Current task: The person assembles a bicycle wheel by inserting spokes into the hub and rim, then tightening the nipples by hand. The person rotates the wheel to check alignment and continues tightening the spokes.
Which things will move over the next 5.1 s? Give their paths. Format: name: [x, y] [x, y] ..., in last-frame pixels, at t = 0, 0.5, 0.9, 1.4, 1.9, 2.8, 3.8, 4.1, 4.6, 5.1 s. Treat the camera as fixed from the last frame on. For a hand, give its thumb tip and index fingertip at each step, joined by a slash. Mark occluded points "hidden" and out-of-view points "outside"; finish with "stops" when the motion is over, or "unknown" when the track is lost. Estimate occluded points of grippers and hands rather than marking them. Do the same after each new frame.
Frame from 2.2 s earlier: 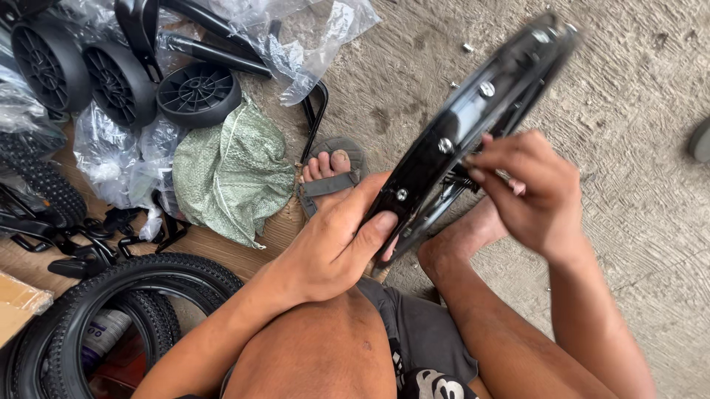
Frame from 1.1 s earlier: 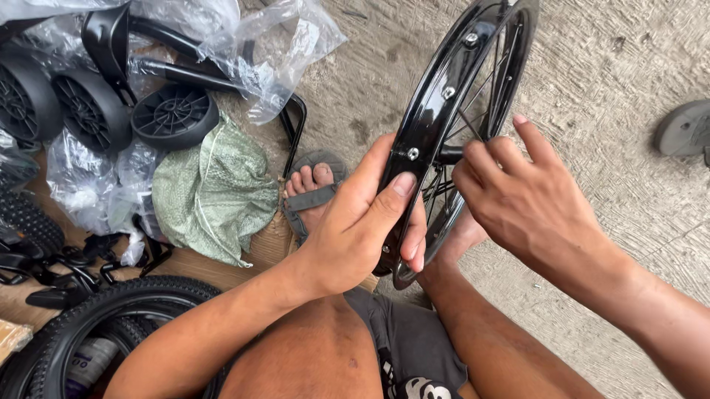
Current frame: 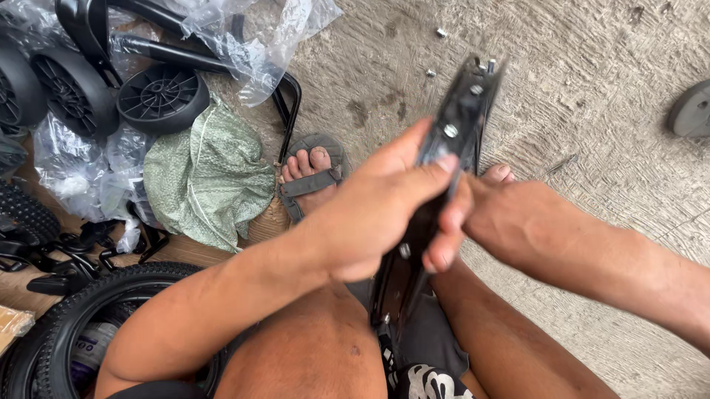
black spoked bicycle wheel: [433, 199] [431, 201] [415, 193] [419, 201] [430, 205] [400, 199] [366, 204] [340, 202] [308, 215] [298, 227]
left hand: [450, 160]/[474, 141] [446, 161]/[468, 138] [417, 147]/[451, 107] [408, 165]/[406, 162] [428, 191]/[437, 152] [414, 213]/[379, 131] [352, 230]/[357, 235] [321, 222]/[334, 227] [251, 217]/[274, 230] [243, 249]/[263, 260]
right hand: [488, 214]/[465, 197] [480, 243]/[473, 257] [457, 219]/[437, 195] [432, 194]/[424, 183] [445, 211]/[440, 202] [429, 216]/[423, 208] [425, 170]/[424, 153] [414, 163]/[417, 143] [417, 173]/[407, 169] [408, 184]/[395, 172]

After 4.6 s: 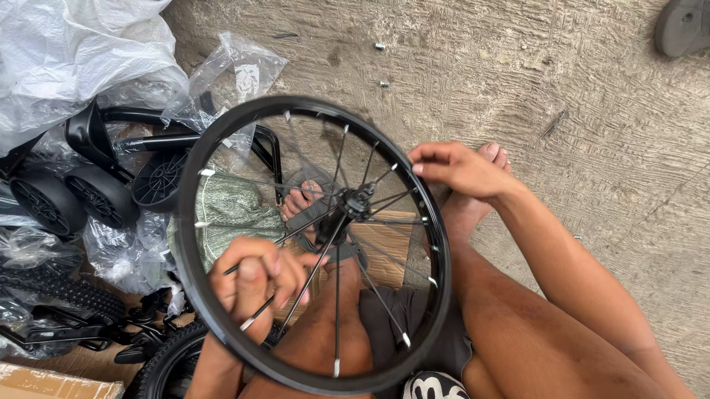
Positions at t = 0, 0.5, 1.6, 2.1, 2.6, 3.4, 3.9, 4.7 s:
black spoked bicycle wheel: [317, 242] [310, 256] [304, 271] [287, 279] [295, 278] [310, 267] stops
left hand: [254, 261]/[281, 265] [250, 292]/[276, 296] [259, 312]/[293, 316] [285, 385]/[296, 392] outside/[304, 398] [305, 349]/[306, 351] [310, 369]/[290, 376] [316, 379]/[299, 376]
right hand: [418, 171]/[408, 170] [411, 185]/[398, 176] [399, 191]/[379, 175] [344, 173]/[330, 163] [362, 180]/[350, 169] [386, 161]/[373, 156] [392, 149]/[377, 151] [394, 142]/[378, 150]

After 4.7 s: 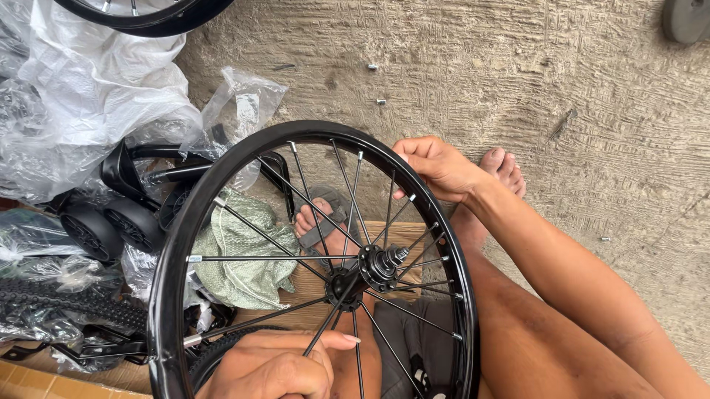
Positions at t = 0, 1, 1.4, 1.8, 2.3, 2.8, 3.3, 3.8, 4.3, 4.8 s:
right hand: [401, 153]/[386, 162] [402, 156]/[386, 159] [404, 158]/[388, 157] [404, 161]/[390, 157] [407, 156]/[396, 161] stops

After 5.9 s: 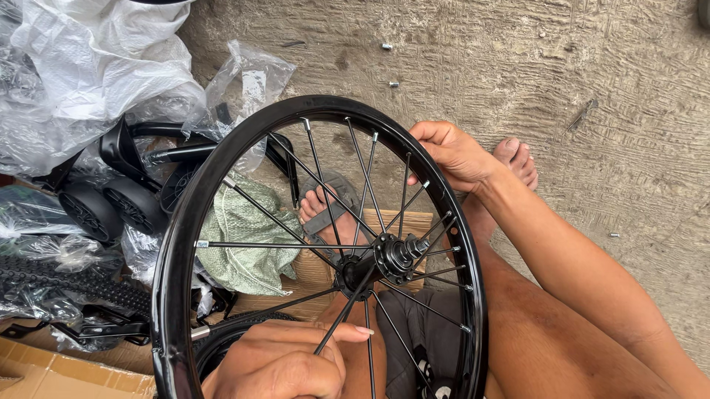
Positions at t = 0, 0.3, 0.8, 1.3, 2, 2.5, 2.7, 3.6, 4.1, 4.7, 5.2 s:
black spoked bicycle wheel: [327, 263] [327, 262] [327, 263] [328, 261] [328, 283] [342, 273] [350, 267] [367, 260] [358, 262] [350, 267] [347, 265]
left hand: [335, 383]/[317, 390] [335, 390]/[316, 392] [336, 383]/[318, 387] [344, 388]/[322, 387] [354, 382]/[344, 382] [421, 392]/[400, 392] [416, 391]/[404, 394] [433, 394]/[409, 398] [425, 388]/[416, 392] [420, 393]/[409, 394] [420, 394]/[408, 393]
right hand: [418, 142]/[408, 147] [421, 144]/[411, 147] [420, 144]/[412, 149] [420, 145]/[410, 150] [392, 144]/[373, 140] [319, 144]/[294, 120] [329, 131]/[311, 115] [367, 119]/[352, 110] [348, 123]/[304, 80] [292, 146]/[262, 134] [335, 121]/[301, 94]

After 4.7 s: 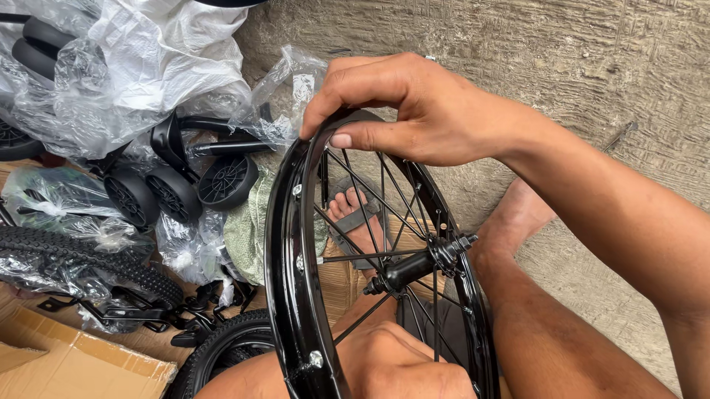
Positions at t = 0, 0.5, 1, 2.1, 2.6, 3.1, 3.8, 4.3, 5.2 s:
black spoked bicycle wheel: [383, 268] [375, 268] [372, 254] [423, 244] [420, 246] [450, 241] [467, 228] outside outside
left hand: outside outside [429, 322]/[419, 338] [402, 254]/[398, 239] [417, 274]/[421, 242] [427, 108]/[428, 85] [350, 138]/[367, 141] outside outside
right hand: [335, 147]/[308, 133] [375, 127]/[343, 99] [436, 272]/[411, 252] [442, 235]/[405, 205] [444, 249]/[402, 213] [462, 236]/[439, 212] [492, 240]/[456, 212] outside/[600, 393] outside

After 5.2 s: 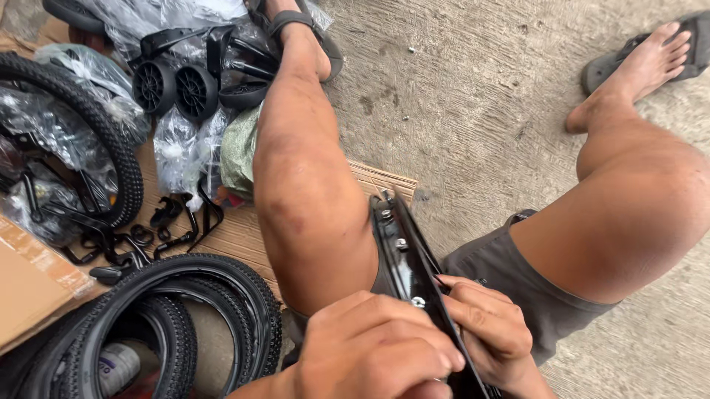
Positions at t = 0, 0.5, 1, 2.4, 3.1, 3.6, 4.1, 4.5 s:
black spoked bicycle wheel: [427, 299] [427, 296] [429, 291] [409, 297] stops
left hand: [453, 385]/[432, 358] [454, 368]/[455, 351] [408, 374]/[432, 338] outside/[376, 397] [380, 390]/[377, 387] outside/[384, 392] outside outside/[380, 395]
right hand: [445, 315]/[436, 297] [450, 314]/[435, 293] [450, 309]/[436, 287] [408, 346]/[401, 312] stops

